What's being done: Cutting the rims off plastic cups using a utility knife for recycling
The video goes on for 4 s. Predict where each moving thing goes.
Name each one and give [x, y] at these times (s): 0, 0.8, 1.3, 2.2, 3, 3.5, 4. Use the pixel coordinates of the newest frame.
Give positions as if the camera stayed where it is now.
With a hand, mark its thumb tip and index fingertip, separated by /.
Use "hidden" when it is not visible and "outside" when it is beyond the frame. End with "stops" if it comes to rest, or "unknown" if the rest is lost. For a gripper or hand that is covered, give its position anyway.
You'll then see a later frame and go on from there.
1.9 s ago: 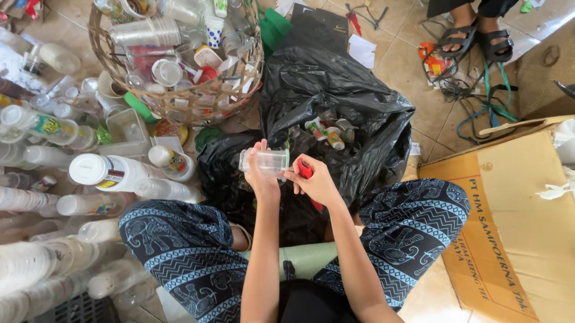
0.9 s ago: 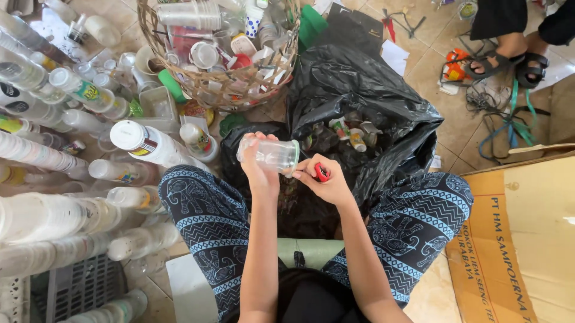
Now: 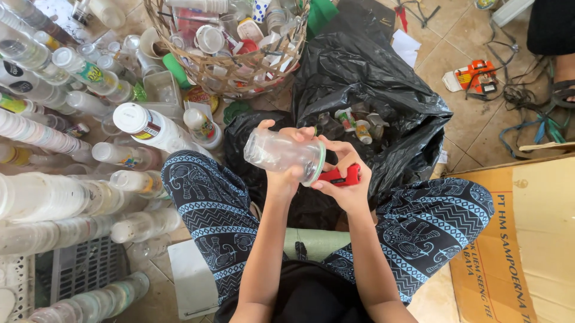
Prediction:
red utility knife: [340, 177] [336, 178] [340, 173] [325, 171] stops
left hand: [297, 177]/[273, 121] [309, 154]/[276, 126] [313, 151]/[284, 127] [294, 142]/[268, 131] [284, 145]/[261, 133] [287, 145]/[274, 134] [279, 138]/[277, 132]
right hand: [313, 182]/[340, 179] [315, 178]/[344, 178] [322, 165]/[350, 171] [305, 159]/[332, 165] [297, 162]/[324, 165] stops

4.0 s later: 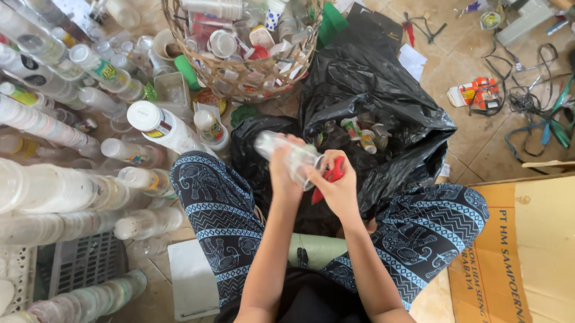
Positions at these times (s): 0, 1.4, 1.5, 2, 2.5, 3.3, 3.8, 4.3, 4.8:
red utility knife: [331, 176] [356, 185] [361, 186] [362, 185] [361, 185] [348, 180] [348, 180] [350, 177] [382, 161]
clear plastic cup with green rim: [288, 157] [302, 168] [305, 169] [308, 171] [310, 170] [296, 162] [298, 159] [303, 159] [257, 145]
clear plastic cup: hidden hidden hidden hidden hidden [300, 164] [301, 161] [307, 162] [356, 137]
left hand: [284, 144]/[282, 138] [316, 171]/[287, 136] [320, 170]/[292, 140] [325, 167]/[296, 145] [326, 167]/[296, 145] [297, 155]/[285, 138] [293, 147]/[291, 136] [300, 143]/[298, 137] [242, 132]/[250, 127]
right hand: [305, 170]/[330, 173] [328, 197]/[360, 190] [334, 199]/[364, 192] [337, 197]/[367, 191] [336, 190]/[365, 188] [319, 185]/[353, 183] [317, 183]/[348, 180] [318, 180]/[348, 176] [366, 145]/[379, 147]

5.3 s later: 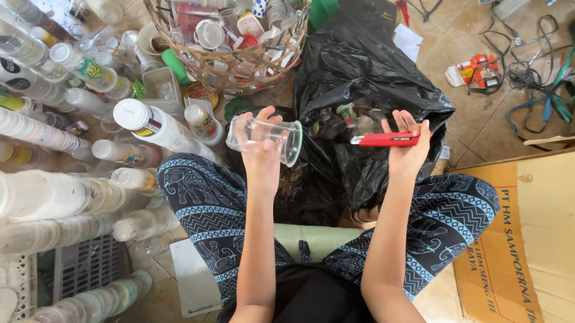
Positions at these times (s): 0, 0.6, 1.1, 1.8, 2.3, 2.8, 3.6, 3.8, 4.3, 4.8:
red utility knife: [386, 140] [377, 112] [361, 140] [338, 146] [329, 152] [343, 158] [330, 203] [330, 207] [316, 195] [323, 178]
clear plastic cup with green rim: [264, 139] [275, 141] [263, 131] [272, 133] [254, 139] [253, 153] [263, 177] [270, 180] [266, 163] [266, 166]
left hand: [272, 139]/[250, 109] [294, 156]/[253, 117] [267, 146]/[242, 111] [261, 140]/[250, 113] [274, 148]/[219, 126] [280, 158]/[220, 138] [292, 171]/[231, 142] [311, 168]/[236, 145] [278, 151]/[231, 142] [275, 157]/[231, 144]
right hand: [430, 121]/[416, 138] [401, 129]/[395, 117] [361, 156]/[364, 121] [334, 162]/[330, 141] [335, 178]/[330, 146] [351, 173]/[338, 150] [345, 217]/[314, 191] [335, 226]/[311, 193] [307, 203]/[307, 186] [317, 182]/[311, 176]

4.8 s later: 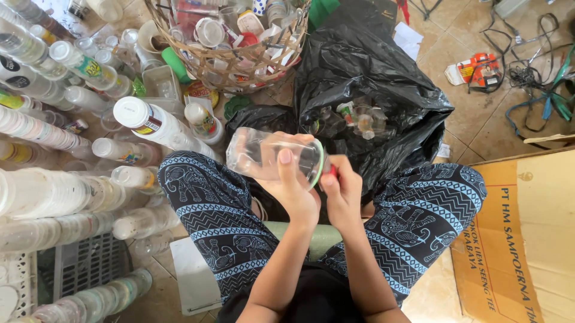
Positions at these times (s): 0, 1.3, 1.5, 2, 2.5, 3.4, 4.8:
red utility knife: [332, 172] [324, 198] [322, 197] [319, 193] [318, 176] [337, 175] [338, 193]
clear plastic cup with green rim: [276, 158] [277, 164] [278, 160] [284, 156] [281, 145] [272, 147] [276, 180]
left hand: [285, 149]/[240, 135] [287, 159]/[242, 138] [289, 154]/[248, 135] [298, 150]/[262, 131] [312, 137]/[261, 127] [300, 149]/[287, 121] [315, 194]/[257, 145]
right hand: [326, 176]/[319, 170] [312, 212]/[308, 191] [307, 208]/[308, 191] [304, 195]/[310, 193] [307, 171]/[308, 181] [315, 169]/[314, 162] [348, 206]/[321, 188]

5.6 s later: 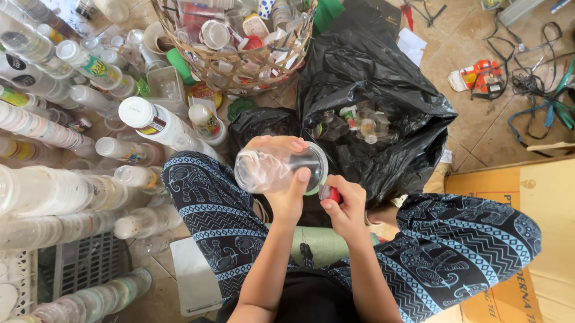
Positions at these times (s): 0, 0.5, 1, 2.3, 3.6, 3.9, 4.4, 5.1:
red utility knife: [331, 194] [324, 191] [339, 192] [346, 184] [348, 192] [345, 189] [337, 183] [338, 178]
clear plastic cup with green rim: [281, 169] [270, 166] [274, 171] [286, 176] [284, 166] [279, 171] [271, 175] [252, 174]
left hand: [318, 167]/[276, 140] [287, 162]/[260, 141] [299, 163]/[263, 141] [308, 172]/[276, 148] [309, 168]/[284, 132] [306, 169]/[281, 137] [296, 176]/[267, 146] [258, 181]/[232, 139]
right hand: [323, 206]/[321, 191] [310, 198]/[313, 188] [326, 201]/[327, 186] [324, 181]/[318, 181] [320, 191]/[316, 190] [317, 189]/[315, 186] [310, 188]/[308, 186] [308, 183]/[311, 180]

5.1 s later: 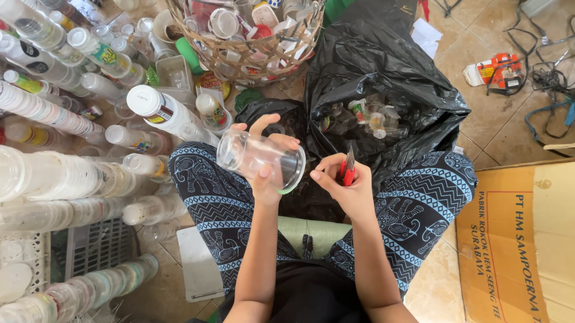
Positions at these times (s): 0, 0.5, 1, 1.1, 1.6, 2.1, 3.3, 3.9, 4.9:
red utility knife: [348, 170] [370, 153] [351, 138] [348, 138] [338, 129] [337, 126] [344, 129] [344, 122] [339, 116]
clear plastic cup with green rim: [261, 161] [320, 171] [320, 159] [316, 159] [310, 152] [309, 148] [315, 149] [317, 140] [311, 135]
left hand: [267, 168]/[244, 125] [321, 170]/[338, 143] [308, 155]/[338, 144] [306, 156]/[336, 143] [300, 149]/[326, 135] [299, 145]/[324, 132] [304, 147]/[332, 135] [307, 138]/[335, 131] [299, 135]/[328, 125]
right hand: [317, 173]/[320, 171] [370, 148]/[362, 147] [395, 196]/[393, 204] [385, 201]/[388, 207] [385, 189]/[384, 195] [386, 203]/[387, 213] [377, 210]/[387, 212] [379, 208]/[384, 209] [376, 205]/[379, 207]

